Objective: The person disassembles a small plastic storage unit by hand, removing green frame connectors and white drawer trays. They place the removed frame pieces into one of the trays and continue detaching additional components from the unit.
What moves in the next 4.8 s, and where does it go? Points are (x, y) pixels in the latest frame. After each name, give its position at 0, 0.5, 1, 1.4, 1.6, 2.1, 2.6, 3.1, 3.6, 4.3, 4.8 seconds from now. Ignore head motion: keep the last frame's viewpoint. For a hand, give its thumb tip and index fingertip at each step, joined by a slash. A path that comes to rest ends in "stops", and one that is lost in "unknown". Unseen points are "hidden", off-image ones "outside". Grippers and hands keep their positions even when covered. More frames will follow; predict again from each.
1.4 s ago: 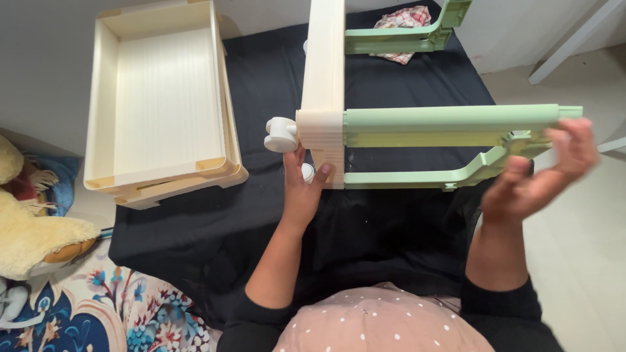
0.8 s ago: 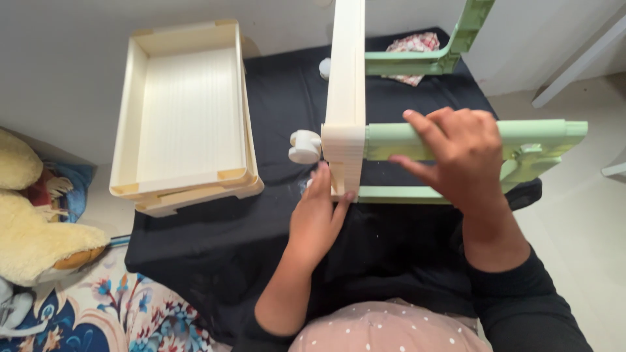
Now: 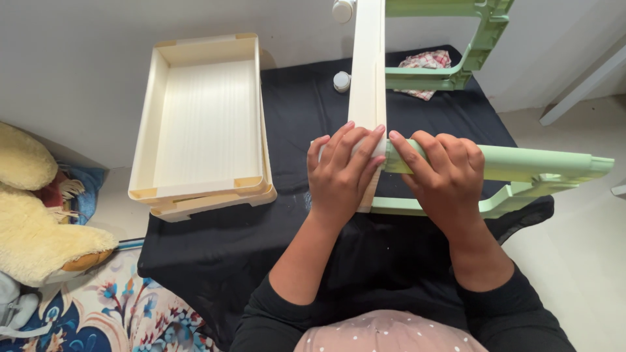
green L-shaped frame piece with logo: (499, 162) (497, 160) (502, 136) (517, 148) (512, 128) (331, 109) (189, 107) (201, 115) (202, 120) (196, 121) (198, 114)
white base tray with caster wheels: (368, 98) (367, 100) (362, 96) (349, 100) (366, 100) stops
left hand: (381, 156)/(378, 129) (380, 153)/(378, 128) (373, 155)/(371, 131) (353, 152)/(352, 130) (372, 151)/(374, 126) (274, 254)/(286, 182) (207, 166)/(188, 154) (215, 154)/(189, 150) (212, 161)/(205, 154) (205, 169)/(206, 172) (303, 190)/(290, 169)
right hand: (400, 159)/(393, 132) (401, 159)/(392, 132) (415, 164)/(406, 132) (426, 168)/(422, 147) (421, 169)/(404, 162) (315, 210)/(284, 222) (223, 183)/(200, 163) (231, 183)/(218, 165) (236, 181)/(219, 169) (232, 180)/(221, 175) (327, 210)/(319, 212)

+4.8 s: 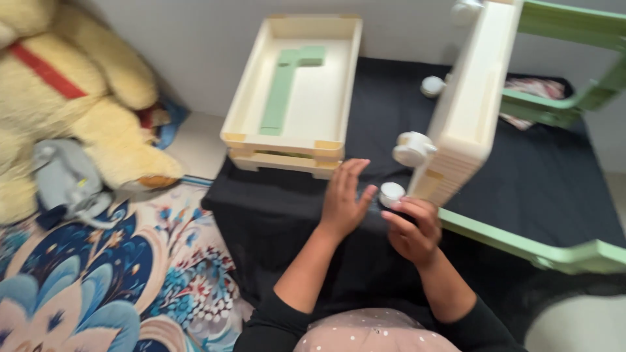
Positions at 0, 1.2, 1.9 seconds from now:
white base tray with caster wheels: (468, 103) (474, 104) (484, 110)
green L-shaped frame piece: (533, 252) (609, 247) outside
left hand: (373, 187)/(365, 163) (478, 189)/(441, 137) (465, 208)/(527, 173)
right hand: (394, 214)/(387, 214) (466, 212)/(479, 187) (493, 222)/(506, 186)

